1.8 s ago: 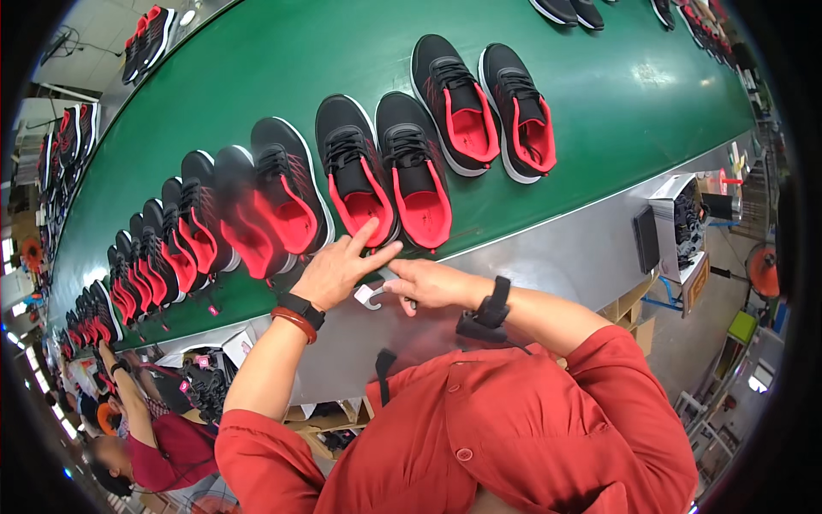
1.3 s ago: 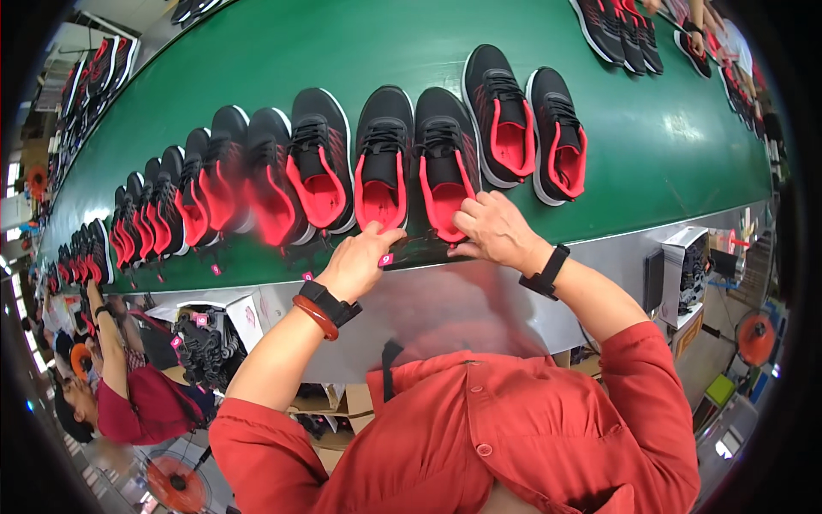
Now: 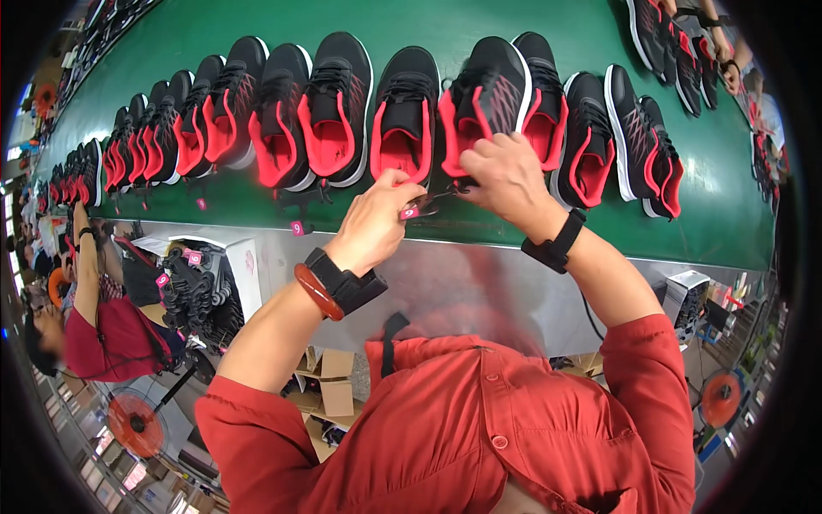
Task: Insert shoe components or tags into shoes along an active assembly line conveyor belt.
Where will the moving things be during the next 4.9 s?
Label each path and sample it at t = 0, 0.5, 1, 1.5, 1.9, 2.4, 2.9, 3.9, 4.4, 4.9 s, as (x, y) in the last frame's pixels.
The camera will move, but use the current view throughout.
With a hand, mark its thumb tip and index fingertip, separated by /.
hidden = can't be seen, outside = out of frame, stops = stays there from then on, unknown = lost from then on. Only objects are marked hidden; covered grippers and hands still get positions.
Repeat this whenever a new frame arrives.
black and red sneaker: (485, 105) (452, 110) stops
bundle of black shoe hangers: hidden hidden (194, 286) (342, 351) (484, 315) (510, 302) (554, 350) (610, 390) (640, 371) (628, 311)
left hand: (405, 207)/(422, 194) (342, 233)/(348, 199) (202, 256)/(180, 256) (385, 315)/(384, 307) (476, 320)/(464, 272) (494, 303)/(472, 248) (514, 296)/(479, 240) (582, 348)/(564, 315) (572, 356)/(588, 289) (577, 275)/(574, 261)
right hand: (466, 189)/(474, 170) (448, 242)/(428, 233) outside (459, 336)/(441, 285) (491, 311)/(493, 262) (498, 304)/(503, 248) (532, 332)/(551, 262) (584, 357)/(585, 351) (592, 369)/(600, 355) (613, 354)/(611, 361)

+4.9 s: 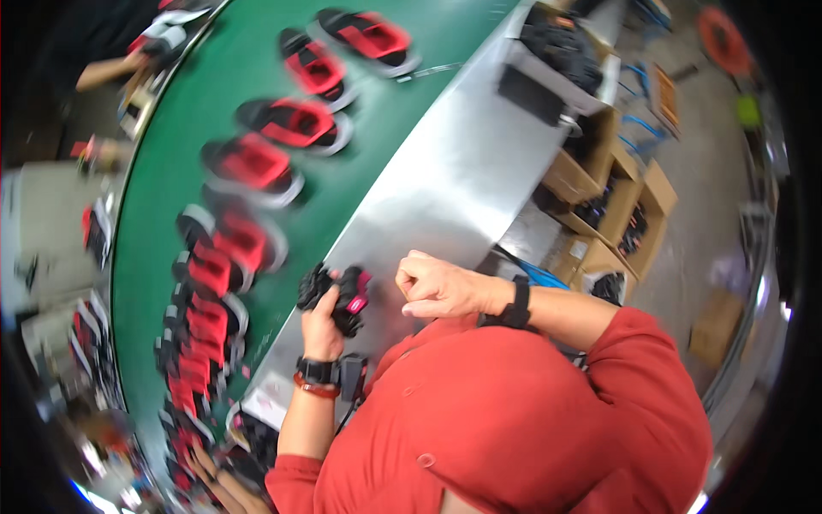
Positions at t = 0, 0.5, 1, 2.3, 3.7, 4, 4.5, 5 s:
black and red sneaker: (253, 170) (253, 170) (253, 170) (209, 264) (212, 267) (212, 268) (211, 269) (216, 274)
black and red sneaker: (294, 125) (294, 125) (294, 125) (294, 125) (294, 125) (294, 125) (294, 125) (240, 232)
bundle of black shoe hangers: (334, 296) (356, 259) (364, 267) (463, 226) stops
black shoe hanger with pink tag: hidden hidden hidden (276, 305) (262, 309) (263, 308) (254, 315) (258, 307)
left hand: (331, 287)/(332, 274) (371, 251)/(374, 233) (351, 251)/(351, 242) (244, 298)/(241, 291) (253, 303)/(249, 296) (252, 304)/(248, 296) (254, 310)/(246, 286) (257, 325)/(257, 300)
right hand: (410, 309)/(433, 305) (535, 205)/(531, 213) (536, 167)/(532, 170) (301, 301)/(300, 294) (280, 312)/(278, 295) (281, 311)/(278, 295) (262, 309)/(267, 306) (280, 278)/(265, 266)

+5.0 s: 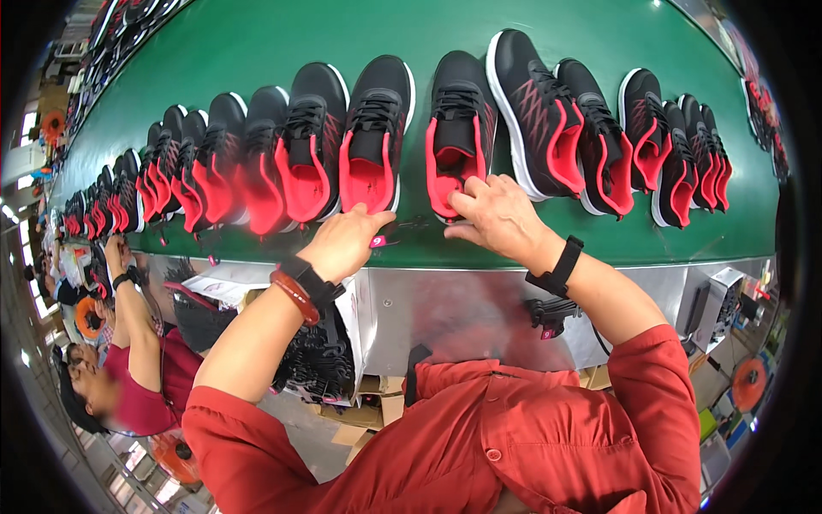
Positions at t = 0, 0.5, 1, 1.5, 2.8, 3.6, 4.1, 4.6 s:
black and red sneaker: (460, 135) (443, 122) (442, 113) (438, 120) stops
black and red sneaker: (536, 116) (536, 116) (536, 116) (535, 127) (545, 149) (557, 155) (544, 156) (541, 158)
black and red sneaker: (597, 139) (597, 139) (597, 139) (597, 139) (597, 139) (597, 139) (580, 144) (576, 143)
black shoe hanger with pink tag: (398, 231) (406, 227) (437, 233) (446, 231) stops
black shoe hanger with pink tag: hidden hidden hidden hidden (535, 254) (541, 260) (547, 238) (549, 235)
left hand: (362, 238)/(390, 211) (369, 241)/(392, 218) (389, 243)/(426, 212) (497, 203)/(514, 178) (515, 224)/(527, 212) (519, 251)/(553, 223) (508, 249)/(533, 219) (511, 247)/(532, 220)
right hand: (456, 232)/(459, 206) (447, 215)/(450, 207) (463, 196)/(462, 181) (581, 321)/(579, 304) (537, 262)/(530, 266) (577, 251)/(566, 238) (581, 231)/(591, 209) (580, 221)/(585, 216)

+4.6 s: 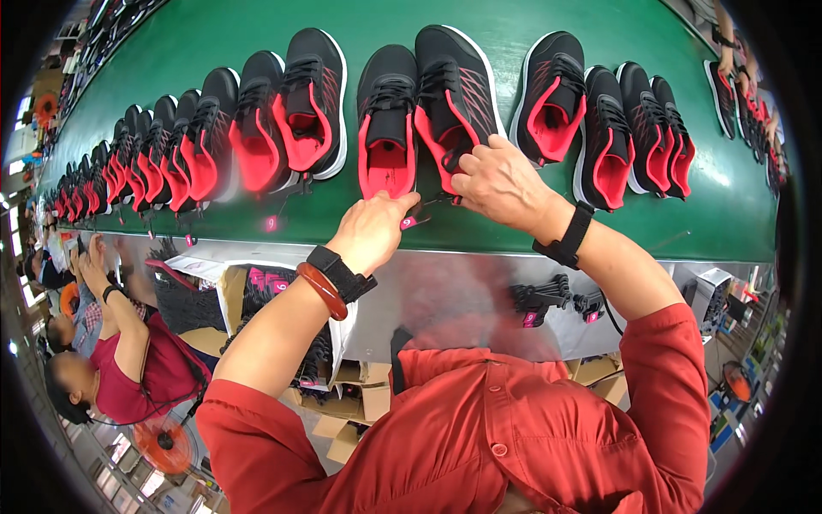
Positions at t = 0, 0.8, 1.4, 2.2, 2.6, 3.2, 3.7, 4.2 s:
black and red sneaker: hidden hidden (551, 97) (550, 127) (548, 128) (546, 131) (543, 132) (550, 129)
black and red sneaker: hidden hidden (604, 141) (604, 141) (604, 141) (596, 139) (596, 139) (587, 141)
left hand: (382, 224)/(413, 196) (394, 221)/(415, 198) (507, 149)/(522, 139) (529, 204)/(543, 192) (520, 208)/(547, 192) (520, 224)/(543, 204) (522, 221)/(540, 206) (535, 224)/(555, 205)
right hand: (466, 196)/(470, 190) (460, 193)/(453, 182) (570, 302)/(568, 294) (562, 248)/(552, 248) (549, 252)/(539, 255) (590, 220)/(598, 204) (588, 214)/(591, 211) (582, 215)/(590, 205)

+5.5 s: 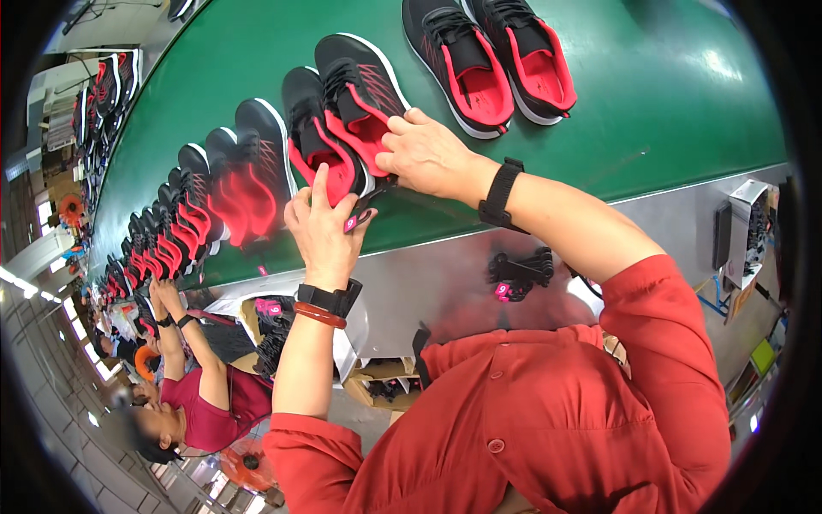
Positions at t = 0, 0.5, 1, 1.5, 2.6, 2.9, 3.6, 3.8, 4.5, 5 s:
black and red sneaker: (319, 139) (301, 143) (277, 156) (313, 152) stops
black and red sneaker: (361, 103) (353, 85) (338, 98) (354, 115) (361, 118) stops
black and red sneaker: (459, 64) (459, 64) (459, 64) (459, 64) (439, 92) (435, 92) (442, 95) (438, 94) (438, 86) (434, 91)
black and red sneaker: (527, 54) (527, 54) (527, 54) (527, 54) (527, 54) (527, 54) (503, 57) (501, 62) (499, 65) (483, 73)
black shoe hanger with pink tag: (366, 206) (329, 192) (276, 157) (361, 210) (359, 225) (359, 225) (359, 225) (359, 225) (359, 225) hidden
black shoe hanger with pink tag: hidden hidden hidden hidden (514, 176) (485, 201) (497, 170) (502, 165) (509, 174) (485, 176)
left hand: (358, 214)/(351, 190) (321, 199)/(325, 184) (277, 170)/(286, 164) (346, 216)/(351, 195) (458, 167)/(463, 151) (462, 170)/(470, 157) (464, 189)/(483, 150) (465, 185)/(482, 155) (473, 180)/(496, 153) (570, 156)/(590, 135)
right hand: (400, 178)/(397, 167) (367, 154)/(376, 148) (333, 161)/(328, 131) (393, 174)/(369, 159) (521, 186)/(521, 186) (494, 205)/(495, 202) (546, 137)/(540, 116) (530, 147)/(533, 129) (530, 137)/(520, 119) (606, 256)/(606, 253)

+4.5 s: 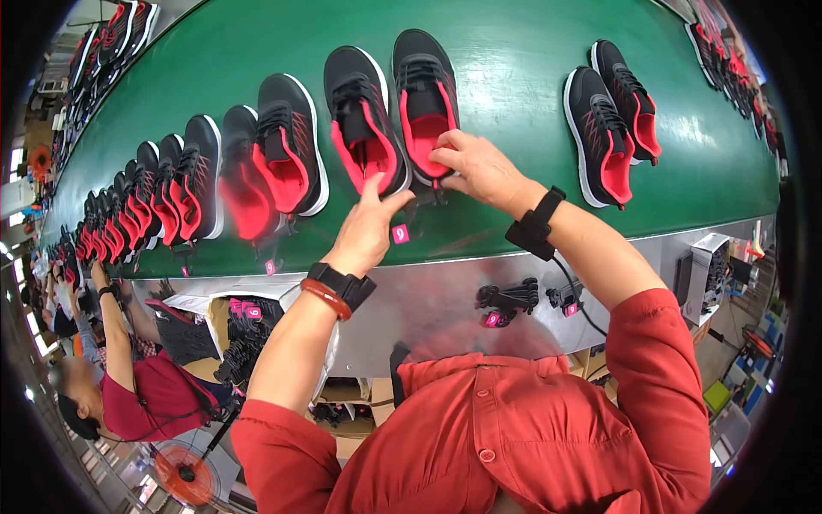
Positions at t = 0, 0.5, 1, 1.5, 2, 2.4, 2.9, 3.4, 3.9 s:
black and red sneaker: (598, 137) (598, 137) (590, 138) (580, 136) (556, 127) (549, 128) (537, 127) (536, 123) (522, 118)
black and red sneaker: (628, 102) (628, 102) (628, 102) (628, 102) (628, 102) (611, 106) (606, 126) (580, 130) (557, 131)
black shoe hanger with pink tag: (414, 213) (389, 214) stops
black shoe hanger with pink tag: hidden hidden (608, 237) (597, 225) (565, 226) (569, 215) (568, 200) (559, 210) (556, 208)
left hand: (383, 217)/(408, 193) (480, 200)/(505, 180) (579, 204)/(592, 187) (573, 204)/(582, 195) (538, 206)/(564, 180) (541, 214)/(560, 187) (535, 208)/(550, 184) (534, 205)/(550, 189) (532, 188)/(556, 163)
right hand: (444, 180)/(436, 162) (522, 302)/(522, 299) (613, 251)/(606, 241) (602, 240)/(594, 225) (572, 225)/(556, 226) (639, 159)/(628, 145) (595, 193)/(603, 179) (578, 188)/(578, 174) (559, 301)/(560, 285)

